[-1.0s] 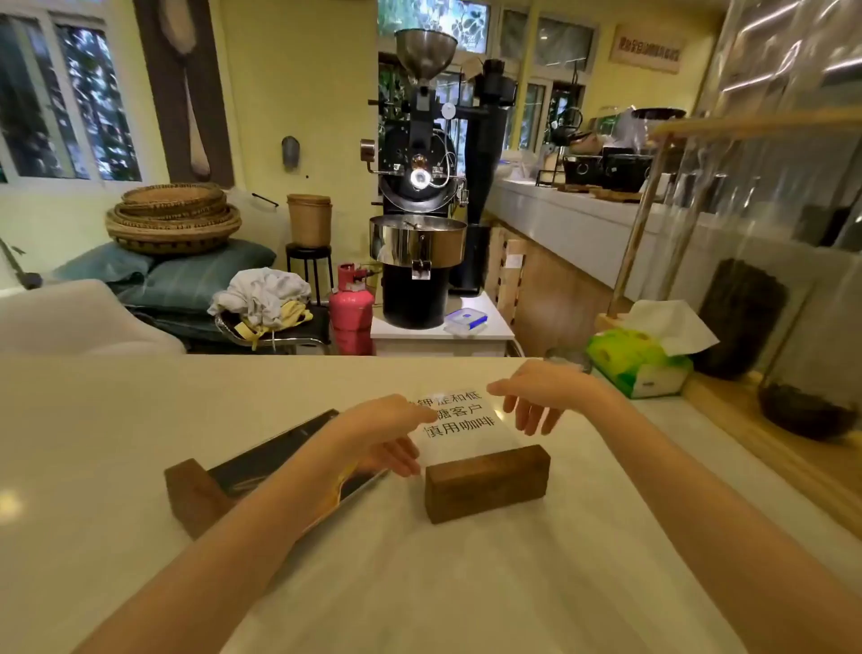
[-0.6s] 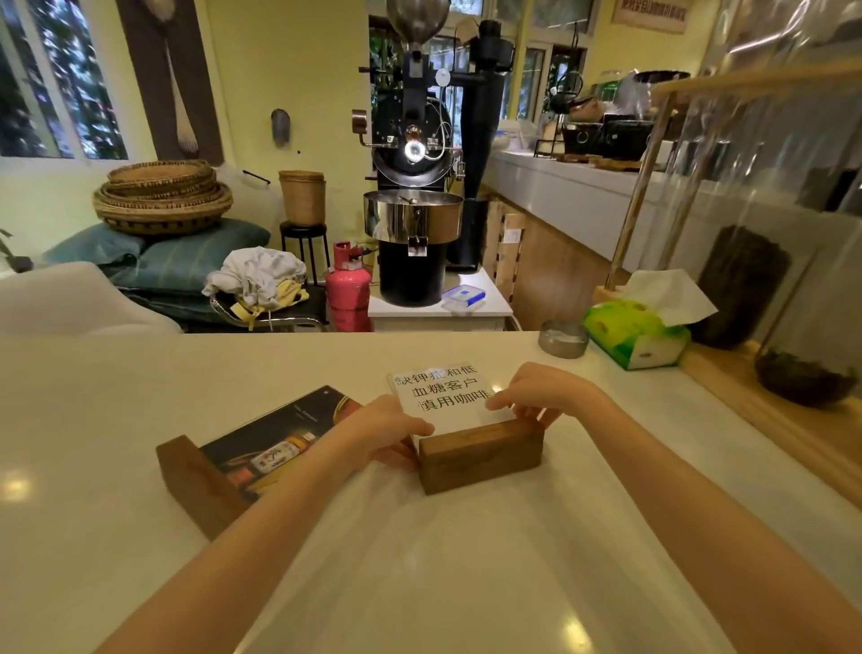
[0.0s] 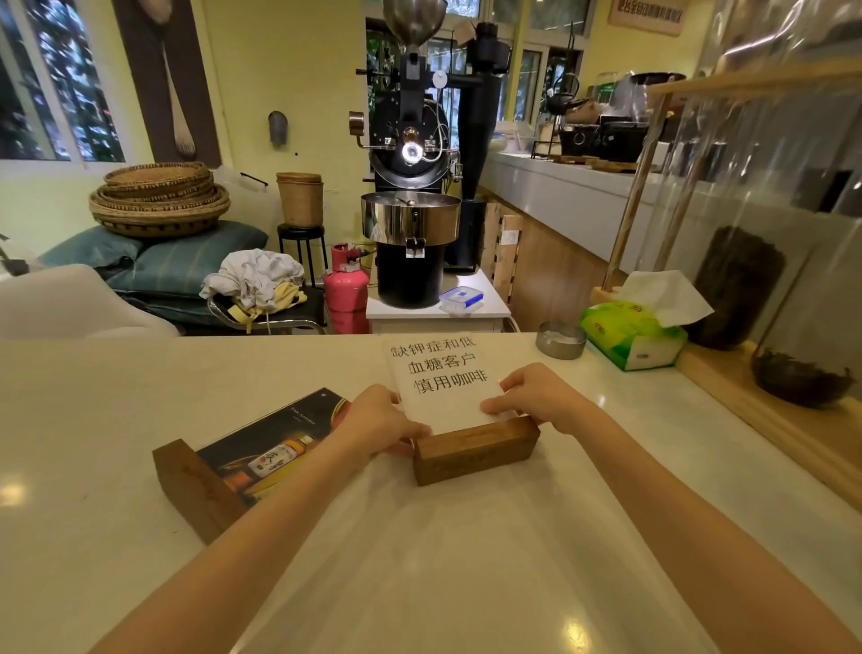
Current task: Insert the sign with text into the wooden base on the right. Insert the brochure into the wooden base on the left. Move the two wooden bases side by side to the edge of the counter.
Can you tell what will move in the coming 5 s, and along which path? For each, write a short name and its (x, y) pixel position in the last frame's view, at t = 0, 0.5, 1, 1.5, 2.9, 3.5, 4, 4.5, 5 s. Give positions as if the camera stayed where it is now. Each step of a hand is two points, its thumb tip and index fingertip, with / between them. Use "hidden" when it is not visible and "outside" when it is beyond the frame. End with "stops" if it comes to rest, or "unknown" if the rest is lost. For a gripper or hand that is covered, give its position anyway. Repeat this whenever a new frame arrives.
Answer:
white text sign with wooden base: (453, 402) (456, 364) (477, 385) stops
black and orange brochure with wooden base: (263, 458) (263, 458) (263, 458) (263, 458) (276, 402) (306, 393) (304, 398) (295, 404) (313, 400)
left hand: (431, 433)/(410, 406) (428, 408)/(406, 368) (433, 424)/(427, 394) (390, 418)/(391, 402) (278, 395)/(270, 343) (325, 410)/(297, 342) (325, 418)/(284, 347) (375, 461)/(279, 351) (383, 464)/(290, 351)
right hand: (476, 404)/(491, 395) (480, 384)/(499, 367) (494, 410)/(504, 375) (454, 407)/(473, 413) (307, 426)/(342, 390) (346, 430)/(367, 393) (344, 436)/(363, 404) (531, 385)/(551, 362) (508, 392)/(504, 360)

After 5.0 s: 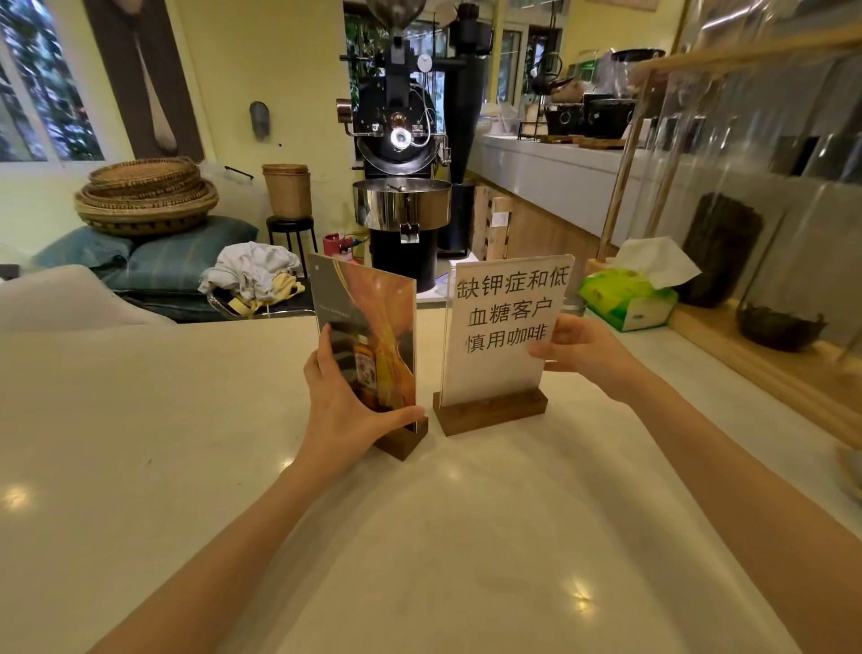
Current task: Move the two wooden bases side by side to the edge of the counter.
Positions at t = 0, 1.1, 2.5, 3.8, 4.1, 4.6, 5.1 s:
white text sign with wooden base: (501, 344) (748, 341) (820, 351) (810, 367) stops
black and orange brochure with wooden base: (370, 351) (620, 299) (725, 290) (732, 285) (732, 286) (742, 280) (742, 280)
left hand: (424, 411)/(331, 320) (645, 358)/(579, 273) (740, 348)/(687, 272) (700, 355)/(705, 352) (700, 355)/(705, 352) (733, 380)/(746, 367) (740, 378)/(749, 370)
right hand: (525, 348)/(520, 320) (783, 365)/(784, 341) (856, 360)/outside (758, 243)/(760, 248) (755, 241)/(758, 245) (831, 268)/(832, 266) (839, 267)/(836, 270)

